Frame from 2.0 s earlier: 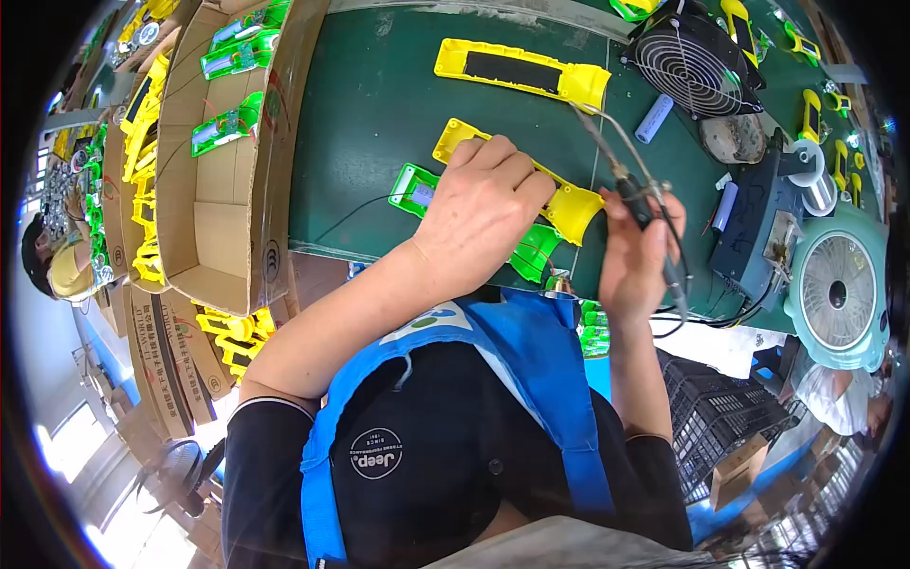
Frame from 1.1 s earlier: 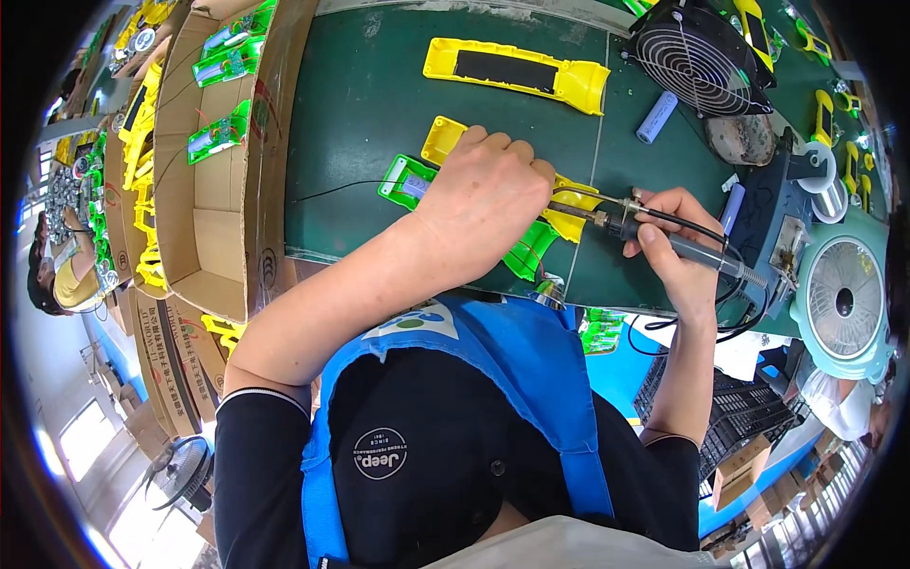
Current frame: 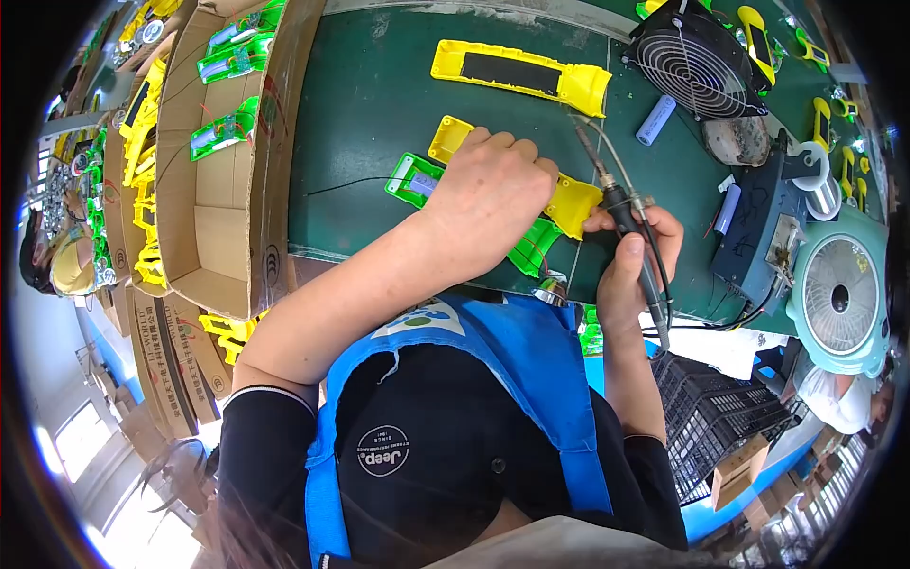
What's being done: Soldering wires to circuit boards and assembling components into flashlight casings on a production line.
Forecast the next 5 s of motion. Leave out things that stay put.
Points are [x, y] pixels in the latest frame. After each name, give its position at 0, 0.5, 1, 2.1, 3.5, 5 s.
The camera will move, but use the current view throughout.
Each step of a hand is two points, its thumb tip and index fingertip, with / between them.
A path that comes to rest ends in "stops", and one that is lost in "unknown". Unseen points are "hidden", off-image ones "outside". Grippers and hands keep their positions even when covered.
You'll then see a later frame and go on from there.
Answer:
soldering iron: [623, 213] [641, 206] [634, 253] [638, 249] [624, 157] [645, 260]
yellow casing with solar panel: [518, 171] [516, 169] [516, 169] [516, 169] outside hidden
green casing with circuit board: [473, 209] [473, 209] [473, 209] [473, 209] outside hidden
yellow casing with solar panel: [519, 74] [519, 74] [519, 74] [519, 74] [529, 114] [525, 109]
green casing with circuit board: [225, 129] [225, 129] [225, 129] [225, 129] [225, 129] [492, 180]
left hand: [524, 190]/[525, 183] [384, 214]/[385, 199] [470, 237]/[472, 232] [472, 228]/[474, 226] outside [497, 181]/[517, 151]
right hand: [628, 234]/[639, 209] [655, 230]/[660, 204] [640, 252]/[632, 232] [649, 249]/[642, 227] [611, 175]/[636, 151] [675, 278]/[664, 252]

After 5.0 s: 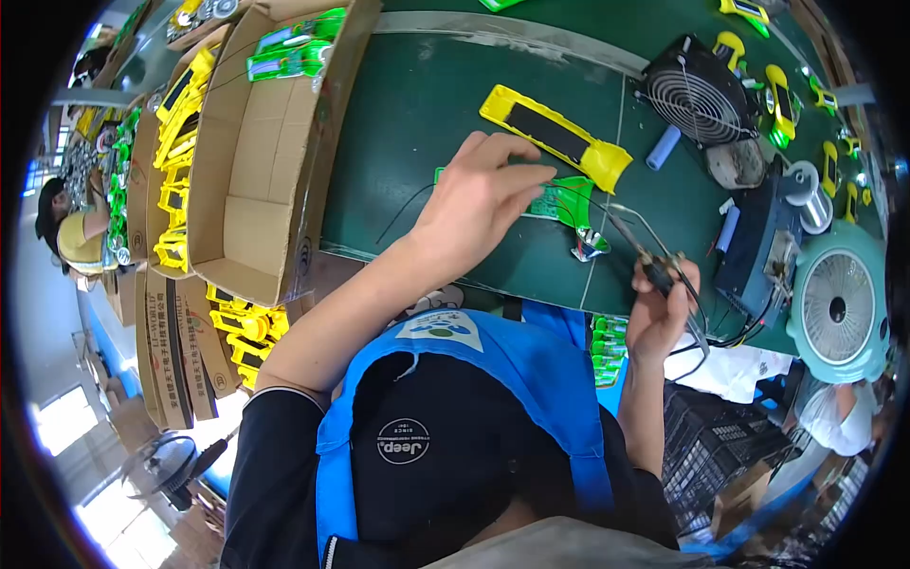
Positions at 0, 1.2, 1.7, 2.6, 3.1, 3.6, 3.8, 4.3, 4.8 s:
soldering iron: [655, 273] [634, 273] [659, 222] [644, 235] [645, 231] [636, 229] [645, 231] [654, 234] [654, 232]
yellow casing with solar panel: [555, 135] [555, 135] [555, 135] [581, 194] [583, 201] [579, 198] [583, 200] stops
green casing with circuit board: [523, 196] [521, 200] [520, 200] [494, 220] stops
left hand: [528, 197]/[547, 171] [522, 207]/[524, 201] [522, 207]/[525, 199] [523, 180]/[524, 177] [539, 167]/[526, 169] [535, 167]/[528, 169] [535, 167]/[528, 169] [538, 167]/[526, 170] [534, 185]/[537, 175]
right hand: [683, 287]/[672, 266] [632, 272]/[639, 260] [658, 247]/[678, 225] [628, 234]/[646, 215] [644, 217]/[639, 215] [635, 216]/[634, 212] [649, 221]/[646, 216] [669, 245]/[668, 231] [669, 245]/[669, 232]

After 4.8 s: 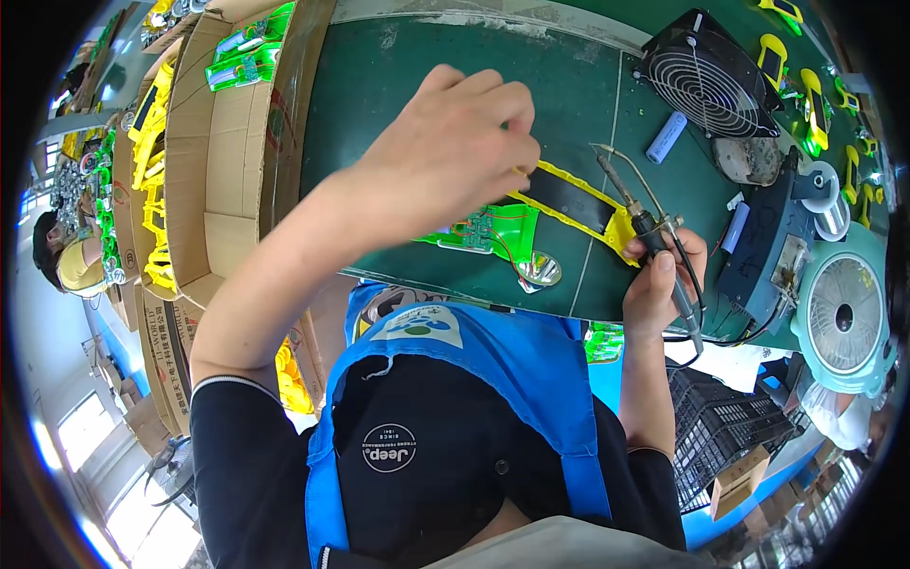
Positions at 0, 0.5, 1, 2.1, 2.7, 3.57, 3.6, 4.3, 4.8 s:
soldering iron: [650, 235] [646, 206] [672, 255] [655, 245] [644, 241] [655, 262] [653, 262] [626, 283] [629, 294]
yellow casing with solar panel: [572, 201] [560, 199] [543, 198] [543, 202] [548, 203] [538, 198] stops
green casing with circuit board: [466, 229] [466, 229] [466, 229] [466, 229] [466, 229] [496, 241] stops
left hand: [509, 188]/[512, 177] [548, 245]/[559, 234] [541, 215]/[544, 211] [542, 216]/[543, 211] [528, 231]/[525, 224] [428, 253]/[453, 240] [439, 257]/[465, 246] [504, 253]/[501, 251] [493, 254]/[498, 247]
right hand: [665, 252]/[667, 233] [657, 223]/[660, 198] [684, 246]/[674, 233] [654, 266]/[670, 238] [653, 259]/[662, 236] [678, 277]/[666, 248] [676, 280]/[665, 250] [634, 277]/[629, 262] [631, 291]/[633, 274]

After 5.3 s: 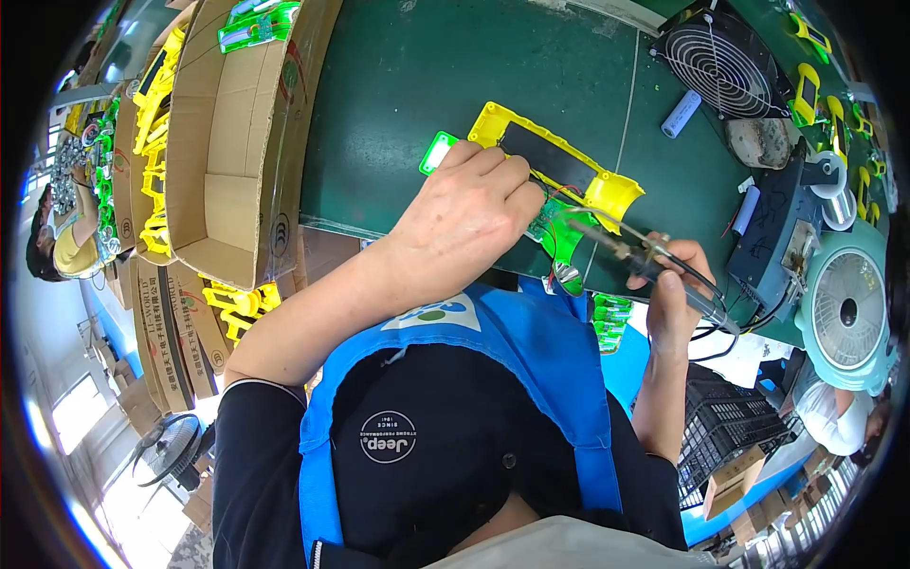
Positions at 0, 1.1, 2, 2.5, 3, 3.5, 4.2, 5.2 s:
soldering iron: [654, 267] [676, 259] [698, 241] [706, 231] [699, 249] [702, 245] [769, 160] hidden
yellow casing with solar panel: [555, 161] outside outside stops
green casing with circuit board: [512, 198] outside outside stops
bunch of yellow casings with solar panels: hidden hidden [196, 62] [192, 60] [498, 44] [515, 70] [558, 79] [558, 79]
pair of green casings with circuit boards: [259, 24] [259, 24] [259, 24] [259, 24] [259, 24] [259, 24] [294, 4] [369, 160]
left hand: [517, 212]/[514, 211] outside [181, 104]/[157, 56] [170, 92]/[149, 68] [455, 49]/outside [546, 198]/[639, 98] [276, 40]/outside [382, 171]/[410, 111]
right hand: [664, 273]/[660, 253] [699, 278]/[687, 255] [715, 259]/[707, 234] [712, 244]/[710, 230] [719, 269]/[711, 244] [725, 274]/[717, 241] [777, 190]/[765, 169] [328, 80]/[283, 36]

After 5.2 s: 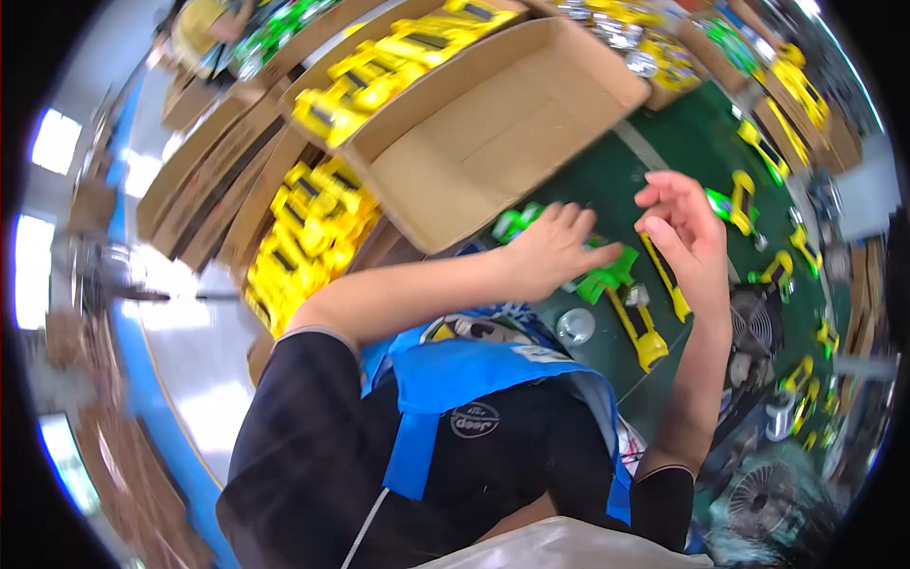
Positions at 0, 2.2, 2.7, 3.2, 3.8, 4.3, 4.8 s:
pair of green casings with circuit boards: [569, 253] [595, 229] stops
cardboard box of yellow casings and reflectors: [633, 43] [633, 43] [624, 53] [631, 71] [639, 45] [434, 13] outside
left hand: [569, 266]/[622, 253] [466, 189]/[469, 175] outside outside/[547, 20] outside [243, 9]/[288, 19] unknown

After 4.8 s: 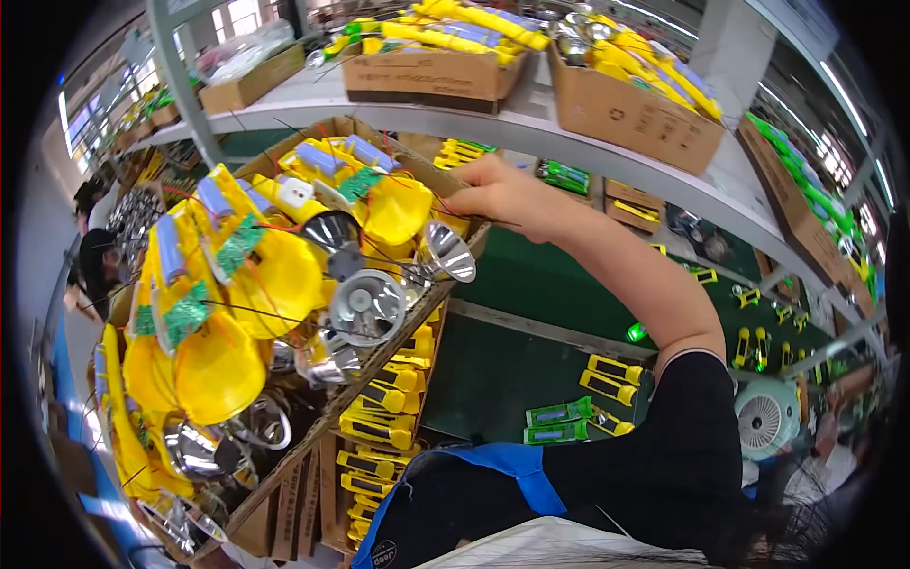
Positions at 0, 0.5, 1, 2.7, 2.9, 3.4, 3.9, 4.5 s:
cardboard box of yellow casings and reflectors: [277, 313] [490, 108] [703, 238] hidden hidden hidden hidden hidden
yellow casing with circuit board: hidden hidden hidden [726, 418] [726, 418] [627, 453] [628, 431] [604, 422]
left hand: [145, 474]/[141, 429] [147, 413]/[140, 315] [809, 445]/[601, 333] [790, 244]/[766, 238] [755, 265]/[745, 267] [630, 434]/[625, 438] [640, 437]/[635, 431] [626, 405]/[625, 403]
right hand: [455, 202]/[452, 212] [803, 118]/[791, 114] [796, 158]/[791, 158] [821, 354]/[816, 331] [780, 414]/[777, 393] [636, 471]/[646, 448] [630, 456]/[647, 435] [642, 439]/[657, 429]

